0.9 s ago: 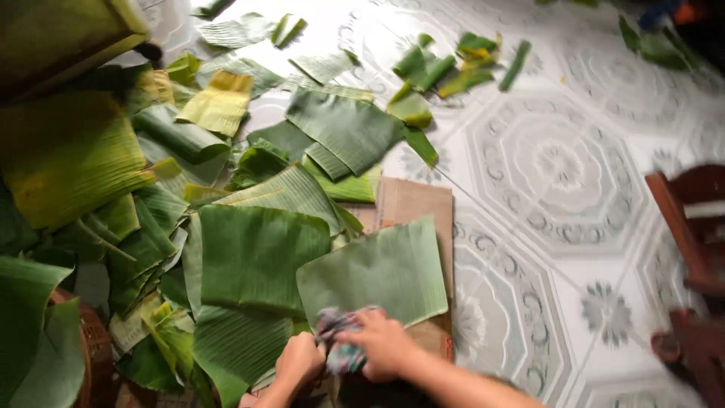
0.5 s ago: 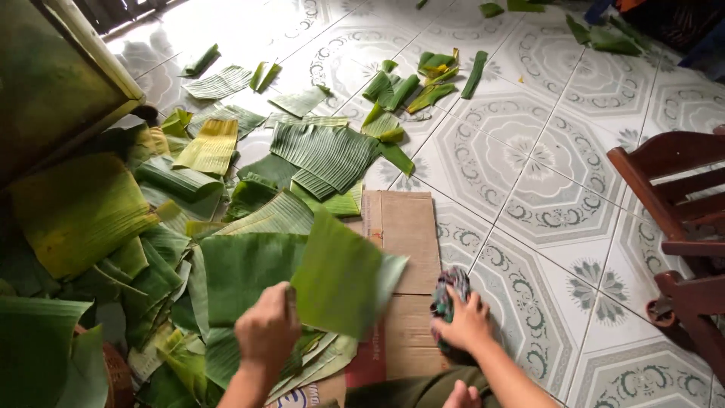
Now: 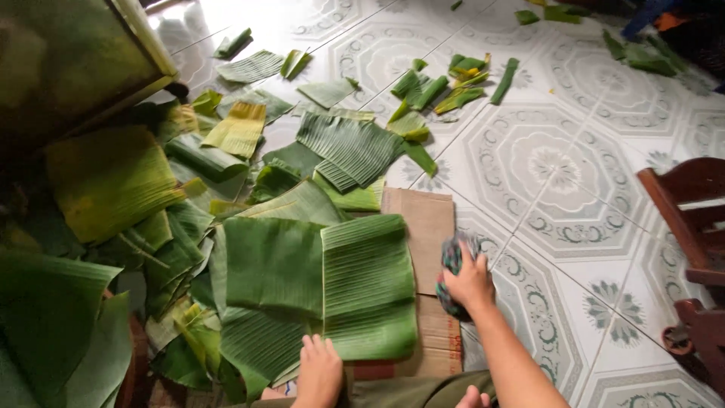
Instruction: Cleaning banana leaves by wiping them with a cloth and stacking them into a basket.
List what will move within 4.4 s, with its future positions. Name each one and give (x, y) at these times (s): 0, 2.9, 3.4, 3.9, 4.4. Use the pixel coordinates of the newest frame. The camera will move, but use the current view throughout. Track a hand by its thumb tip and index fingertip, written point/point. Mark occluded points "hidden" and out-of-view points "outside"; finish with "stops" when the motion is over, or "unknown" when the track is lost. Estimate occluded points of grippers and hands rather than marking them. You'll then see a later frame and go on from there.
multicolored cloth: (458, 275) (469, 310) (466, 323) (463, 320) (471, 280)
rectangular banana leaf piece: (368, 288) outside (11, 396) stops
square dark green banana leaf piece: (273, 264) (273, 264) (290, 265) (413, 294) (361, 280)
left hand: (333, 356)/(328, 335) (28, 380)/(3, 381) (354, 316)/(314, 289) (383, 332)/(390, 328) (333, 339)/(341, 356)
right hand: (440, 282)/(449, 258) (458, 331)/(466, 305) (456, 337)/(464, 307) (447, 334)/(461, 302) (463, 265)/(467, 268)

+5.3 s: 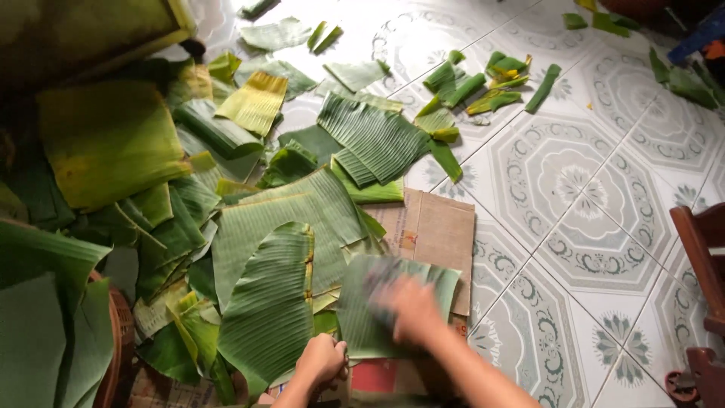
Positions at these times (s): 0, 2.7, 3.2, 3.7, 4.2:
multicolored cloth: (387, 289) (459, 326) (455, 344) stops
square dark green banana leaf piece: (397, 308) outside stops
tapered ribbed banana leaf piece: (270, 306) (270, 306) (270, 306) (270, 312) (338, 341)
left hand: (342, 343)/(342, 365) outside (263, 345)/(259, 311) (256, 388)/(244, 368) (322, 353)/(336, 349)
right hand: (401, 337)/(373, 296) (444, 348)/(461, 321) stops

